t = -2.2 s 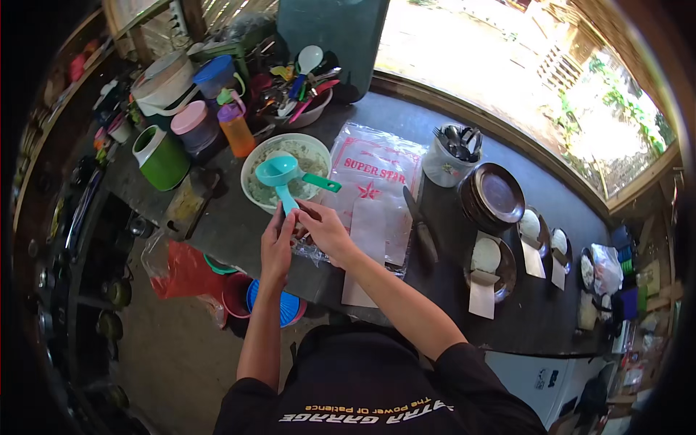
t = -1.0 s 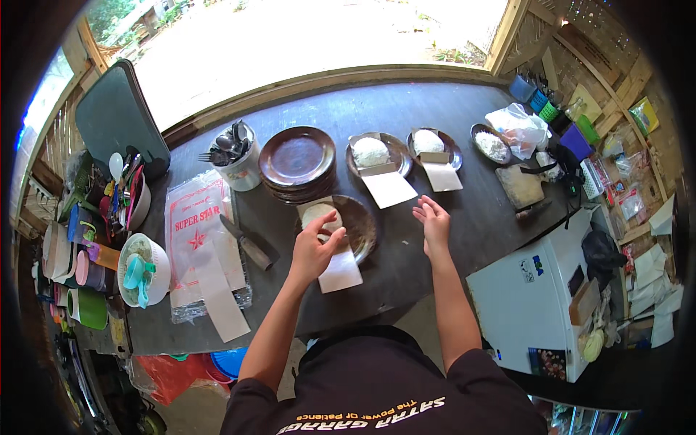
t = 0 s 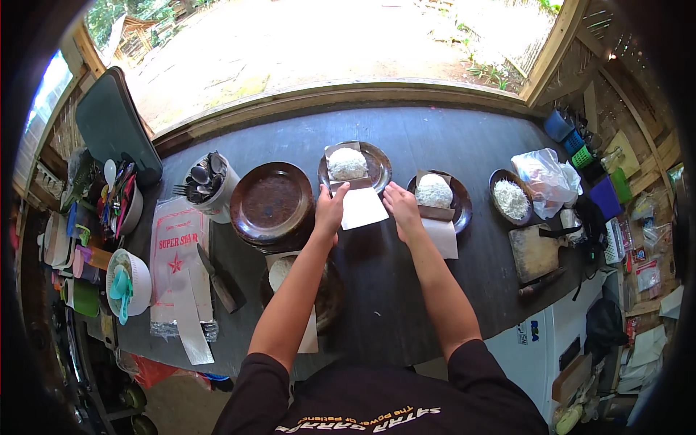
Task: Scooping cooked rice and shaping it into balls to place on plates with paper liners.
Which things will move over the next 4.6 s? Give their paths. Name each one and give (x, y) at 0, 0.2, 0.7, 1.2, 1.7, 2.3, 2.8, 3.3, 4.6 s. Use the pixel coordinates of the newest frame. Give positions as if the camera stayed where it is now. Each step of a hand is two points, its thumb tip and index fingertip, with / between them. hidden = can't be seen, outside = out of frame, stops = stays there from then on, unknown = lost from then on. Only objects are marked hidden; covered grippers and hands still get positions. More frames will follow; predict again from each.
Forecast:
brown plate with rice ball and liner: (439, 201) (439, 201) (435, 200) (424, 163) stops
brown plate with rice ball and liner: (296, 290) (296, 290) (296, 290) (296, 290) (296, 290) (332, 284) (372, 257) (370, 263) (370, 263)
left hand: (345, 182)/(334, 181) (360, 197)/(328, 179) (426, 220)/(401, 209) (422, 167)/(396, 171) (333, 279)/(333, 258) (295, 302)/(282, 284) (346, 280)/(330, 258) (306, 316)/(306, 303) (238, 226)/(237, 210)
right hand: (386, 186)/(388, 182) (409, 193)/(412, 183) (461, 224)/(463, 218) (447, 183)/(450, 180) (378, 256)/(375, 251) (370, 278)/(372, 259) (413, 253)/(416, 236) (411, 264)/(412, 258) (279, 247)/(280, 237)

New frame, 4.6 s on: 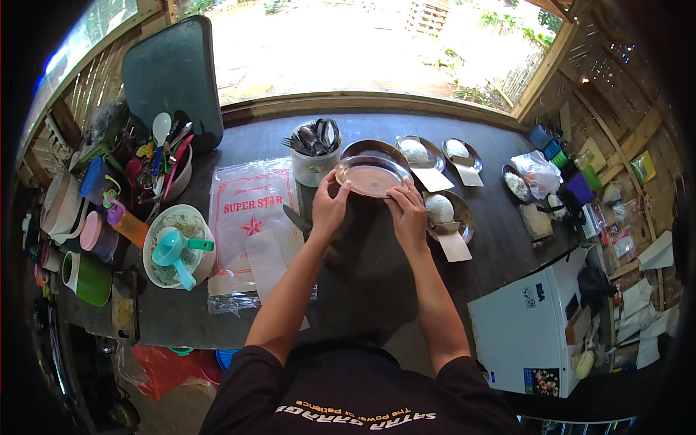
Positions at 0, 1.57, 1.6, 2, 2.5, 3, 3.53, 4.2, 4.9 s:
brown plate without rice: (373, 176) (377, 247) stops
brown paper liner strip: (272, 266) (275, 277) (275, 277) (265, 274) (247, 229) (269, 255) (272, 256) (270, 246) (263, 250)
left hand: (347, 182)/(336, 172) (282, 286)/(264, 279) (280, 286)/(262, 279) (269, 284)/(252, 279) (251, 252)/(247, 241) (271, 291)/(270, 281) (281, 286)/(275, 278) (270, 266)/(255, 252) (268, 270)/(260, 260)
right hand: (388, 200)/(390, 191) (296, 284)/(291, 269) (292, 283)/(287, 266) (281, 276)/(282, 250) (278, 245)/(263, 222) (285, 262)/(284, 253) (288, 260)/(285, 249) (286, 249)/(289, 229) (277, 246)/(283, 235)

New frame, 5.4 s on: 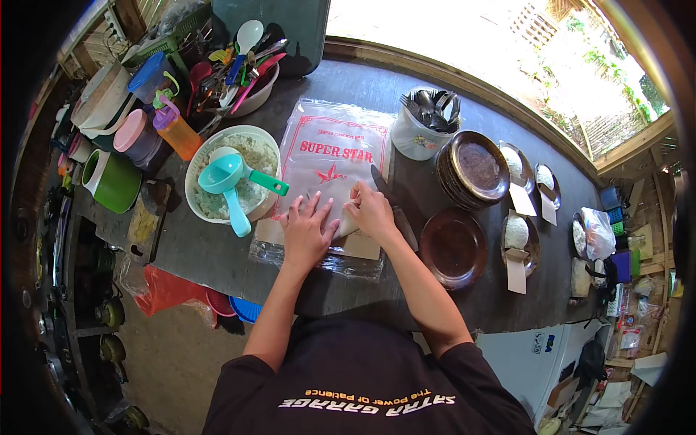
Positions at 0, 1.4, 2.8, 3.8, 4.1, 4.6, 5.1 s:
left hand: (335, 222)/(329, 200) (340, 244)/(323, 198) (327, 216)/(329, 211) (324, 217)/(326, 211) (325, 214)/(325, 209) (328, 212)/(317, 192) (328, 214)/(322, 195)
right hand: (346, 205)/(355, 195) (359, 224)/(364, 218) (351, 215)/(350, 211) (353, 216)/(352, 211) (353, 214)/(355, 209) (353, 229)/(336, 212) (360, 210)/(355, 189)

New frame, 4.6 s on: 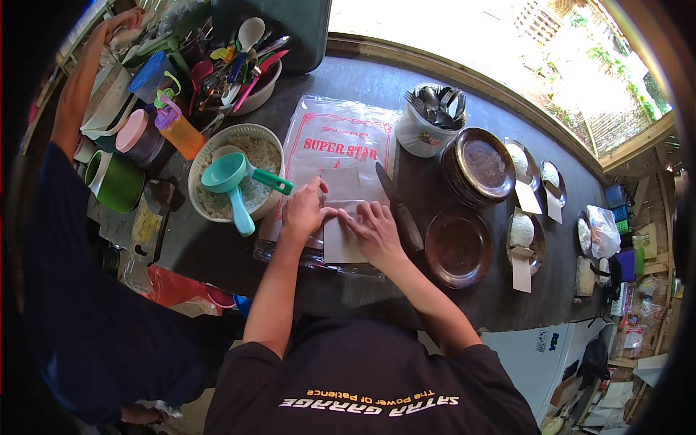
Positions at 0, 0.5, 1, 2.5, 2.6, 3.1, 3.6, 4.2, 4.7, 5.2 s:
brown paper liner strip: (344, 214) (346, 215) (346, 220) (346, 218) (347, 219) (355, 226) (466, 253) (474, 260) (478, 266) (491, 273)
left hand: (333, 210)/(321, 190) (333, 211)/(327, 193) (332, 215)/(335, 208) (331, 232)/(332, 211) (332, 231)/(332, 212) (347, 222)/(346, 215) (436, 246)/(436, 237) (426, 242)/(425, 237) (430, 243)/(425, 238) (431, 251)/(423, 229)
right hand: (358, 227)/(341, 209) (365, 208)/(359, 186) (356, 212)/(349, 207) (373, 222)/(367, 208) (372, 224)/(369, 205) (364, 227)/(370, 197) (448, 244)/(448, 231) (446, 245)/(444, 240) (446, 246)/(443, 242) (452, 242)/(457, 220)

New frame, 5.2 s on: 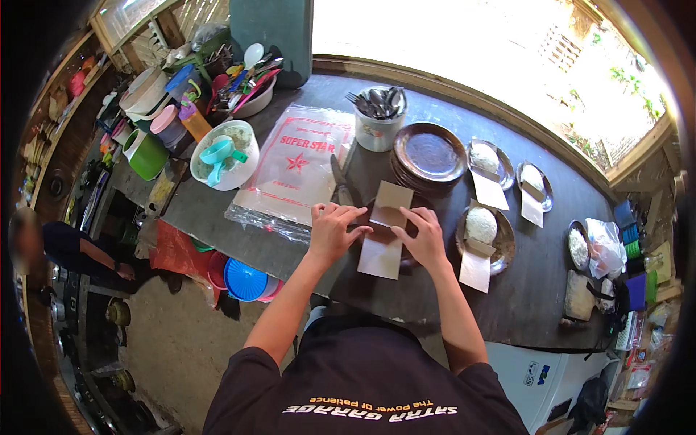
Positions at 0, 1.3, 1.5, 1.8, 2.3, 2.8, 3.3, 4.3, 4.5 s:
teal plastic scoop: (216, 156) (216, 152) (207, 147) (215, 137) stops
white rice paddle with green handle: (236, 154) (242, 123) (234, 130) (232, 140) (244, 146) (247, 148) (241, 143) (221, 155) (226, 153)
brown paper liner strip: (385, 229) (194, 158) stops
left hand: (370, 232)/(364, 210) (195, 181)/(204, 175) (193, 175)/(193, 170) (204, 162)/(202, 158) stops
right hand: (396, 228)/(403, 208) (276, 128)/(270, 120) (268, 130)/(266, 123) (262, 139)/(261, 138) (273, 156)/(269, 149) (277, 154)/(274, 147) (271, 152)/(267, 144) (248, 166)/(246, 159) (250, 161)/(252, 156)

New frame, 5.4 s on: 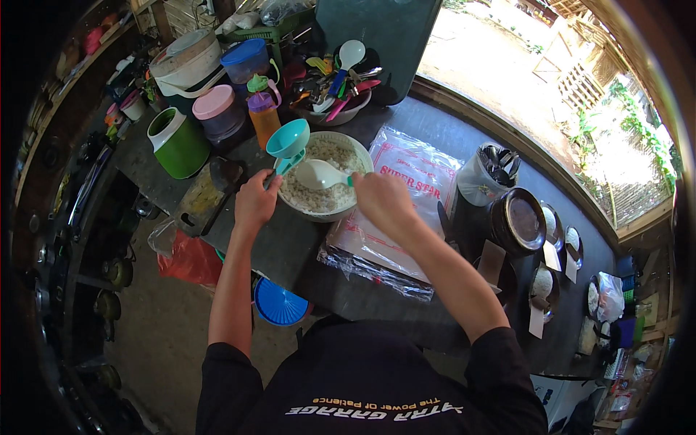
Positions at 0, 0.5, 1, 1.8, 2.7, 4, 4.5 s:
white rice paddle with green handle: (335, 176) (336, 180) (345, 185) (362, 195) (344, 183) (329, 175) (351, 194)
right hand: (360, 194)/(362, 190) (357, 198)/(343, 182) (371, 205)/(355, 187) (393, 208)/(382, 193) (368, 202)/(359, 183) (356, 181)/(346, 172) (368, 187)/(363, 193)

